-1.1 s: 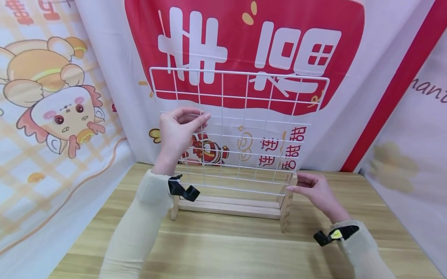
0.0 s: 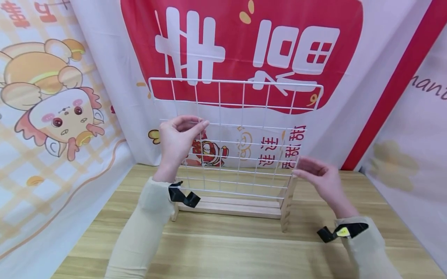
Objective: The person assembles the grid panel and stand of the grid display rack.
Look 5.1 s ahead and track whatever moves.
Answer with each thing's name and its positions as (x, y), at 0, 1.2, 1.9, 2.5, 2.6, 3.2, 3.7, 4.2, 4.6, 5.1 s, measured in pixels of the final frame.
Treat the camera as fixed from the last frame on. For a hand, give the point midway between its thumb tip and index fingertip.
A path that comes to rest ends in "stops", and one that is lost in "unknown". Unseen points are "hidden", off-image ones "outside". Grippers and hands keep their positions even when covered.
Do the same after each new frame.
white wire grid panel: (233, 144) (231, 149) (230, 151) (230, 153) (230, 154) (230, 156) (229, 157) stops
left hand: (200, 119) (170, 133) (163, 137) (163, 142) (164, 143) (163, 143) (163, 143) (162, 141) (163, 143) (163, 145)
right hand: (292, 163) (294, 146) (294, 148) (293, 153) stops

